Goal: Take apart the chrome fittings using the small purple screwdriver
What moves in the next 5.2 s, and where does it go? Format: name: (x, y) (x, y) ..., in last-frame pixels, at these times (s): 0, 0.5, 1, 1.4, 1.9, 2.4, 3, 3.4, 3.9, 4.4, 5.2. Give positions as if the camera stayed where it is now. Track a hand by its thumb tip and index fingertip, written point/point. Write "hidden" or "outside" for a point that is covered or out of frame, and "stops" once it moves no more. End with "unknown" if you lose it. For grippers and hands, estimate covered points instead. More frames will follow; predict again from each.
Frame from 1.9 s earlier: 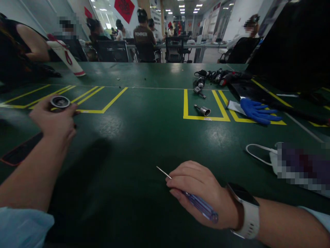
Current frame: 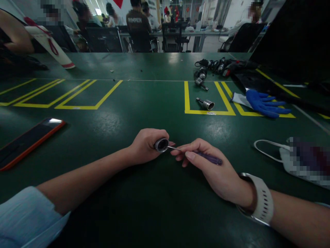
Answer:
small purple screwdriver: (199, 154) (199, 155) (198, 155) (199, 151) (209, 145) (209, 148) (206, 144) (206, 144) (205, 144) (204, 145) (205, 141)
chrome fitting: (161, 145) (162, 146) (163, 146) (164, 142) (175, 136) (176, 136) (173, 133) (172, 131) (173, 134) stops
left hand: (172, 145)/(163, 146) (172, 144)/(164, 146) (172, 143)/(163, 146) (173, 143)/(166, 144) (184, 138)/(178, 138) (184, 135)/(177, 137) (184, 135)/(176, 135) (185, 134)/(175, 134) (182, 138)/(177, 138) stops
right hand: (186, 154)/(180, 153) (186, 155)/(179, 154) (186, 155)/(180, 153) (189, 152)/(183, 150) (197, 141)/(193, 143) (196, 144)/(191, 144) (197, 142)/(191, 142) (199, 142)/(194, 141) (196, 144)/(190, 141) (195, 144)/(189, 141) (198, 141)/(193, 140)

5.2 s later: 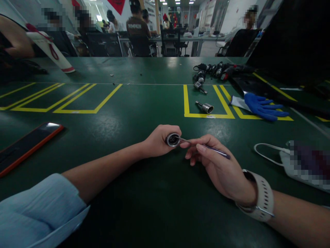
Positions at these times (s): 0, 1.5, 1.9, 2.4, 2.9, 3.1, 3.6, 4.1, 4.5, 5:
small purple screwdriver: (206, 146) (209, 152) (209, 152) (207, 149) (209, 151) (208, 152) (207, 153) (210, 151) (207, 177) (206, 185)
chrome fitting: (173, 140) (174, 142) (173, 138) (172, 139) (172, 137) (171, 135) (164, 127) (166, 128) (184, 122) (200, 110)
left hand: (181, 143)/(177, 143) (184, 141)/(176, 143) (183, 140)/(176, 141) (185, 141)/(175, 142) (184, 141)/(176, 141) (186, 140)/(175, 139) (180, 129)/(171, 130) (181, 130)/(174, 129) (195, 131)/(183, 122) (208, 120)/(196, 111)
right hand: (198, 146)/(193, 145) (197, 149)/(191, 151) (197, 150)/(191, 150) (198, 145)/(195, 149) (200, 148)/(194, 148) (198, 150)/(192, 148) (198, 152)/(192, 149) (201, 150)/(194, 144) (195, 183)/(190, 174) (196, 190)/(189, 185)

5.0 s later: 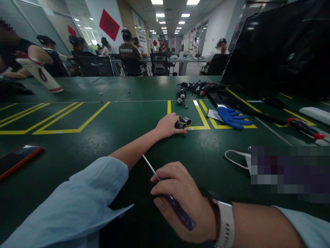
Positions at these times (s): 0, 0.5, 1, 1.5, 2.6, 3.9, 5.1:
small purple screwdriver: (168, 195) (167, 195) (175, 186) (175, 181) (173, 187) (174, 176) (175, 173)
chrome fitting: (181, 102) (181, 102) (181, 102) (181, 104) (142, 161) (147, 170) (147, 170)
left hand: (187, 133)/(178, 125) (178, 113)/(175, 118) (182, 100)/(180, 97) (182, 97)/(180, 96) (154, 167)/(150, 162) (155, 172)/(152, 173) (157, 171)/(153, 173)
right hand: (160, 201)/(151, 197) (159, 202)/(151, 197) (167, 196)/(160, 184) (168, 190)/(161, 182) (167, 191)/(159, 185) (163, 175)/(158, 179) (165, 170)/(163, 179)

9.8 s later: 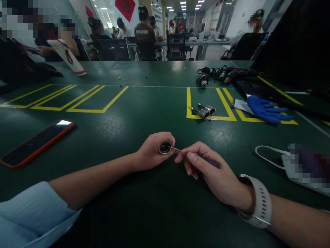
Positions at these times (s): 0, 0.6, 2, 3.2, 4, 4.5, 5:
small purple screwdriver: (197, 156) (197, 156) (195, 165) (197, 168) (195, 167) (196, 165) (191, 166)
chrome fitting: (165, 147) (165, 147) (164, 148) (163, 145) (167, 140) (168, 137) (168, 129)
left hand: (175, 149)/(172, 150) (175, 149)/(171, 150) (175, 146)/(171, 149) (178, 150)/(170, 149) (169, 146)/(173, 149) (167, 139)/(173, 142) (164, 130)/(170, 134)
right hand: (188, 156)/(182, 158) (189, 155)/(183, 159) (184, 166)/(178, 164) (188, 171)/(181, 170) (186, 170)/(179, 168) (187, 166)/(182, 169) (181, 168)/(178, 171)

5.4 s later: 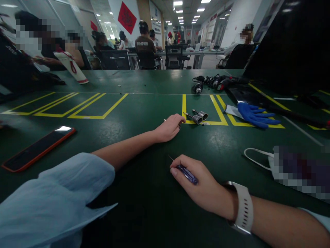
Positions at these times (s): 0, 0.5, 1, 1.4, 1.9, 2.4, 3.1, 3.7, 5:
small purple screwdriver: (183, 169) (183, 170) (181, 169) (182, 169) (182, 169) (182, 168) (181, 170) (185, 166) (189, 185)
chrome fitting: (195, 118) (195, 118) (197, 119) (198, 118) (193, 116) (151, 189) (144, 170) hidden (160, 157)
chrome fitting: (174, 123) (187, 119) (188, 122) stops
left hand: (179, 126)/(185, 124) (191, 122)/(202, 116) (198, 127)/(201, 114) (200, 125)/(201, 117) (197, 122)/(199, 110) (141, 197)/(160, 182) (151, 201)/(166, 197) unknown
right hand: (173, 171)/(170, 173) (172, 171)/(171, 173) (172, 171)/(170, 173) (172, 170)/(170, 174) (172, 171)/(170, 174) (172, 171)/(171, 174) (173, 173)/(171, 175) (176, 169)/(172, 170) (174, 180)/(178, 201)

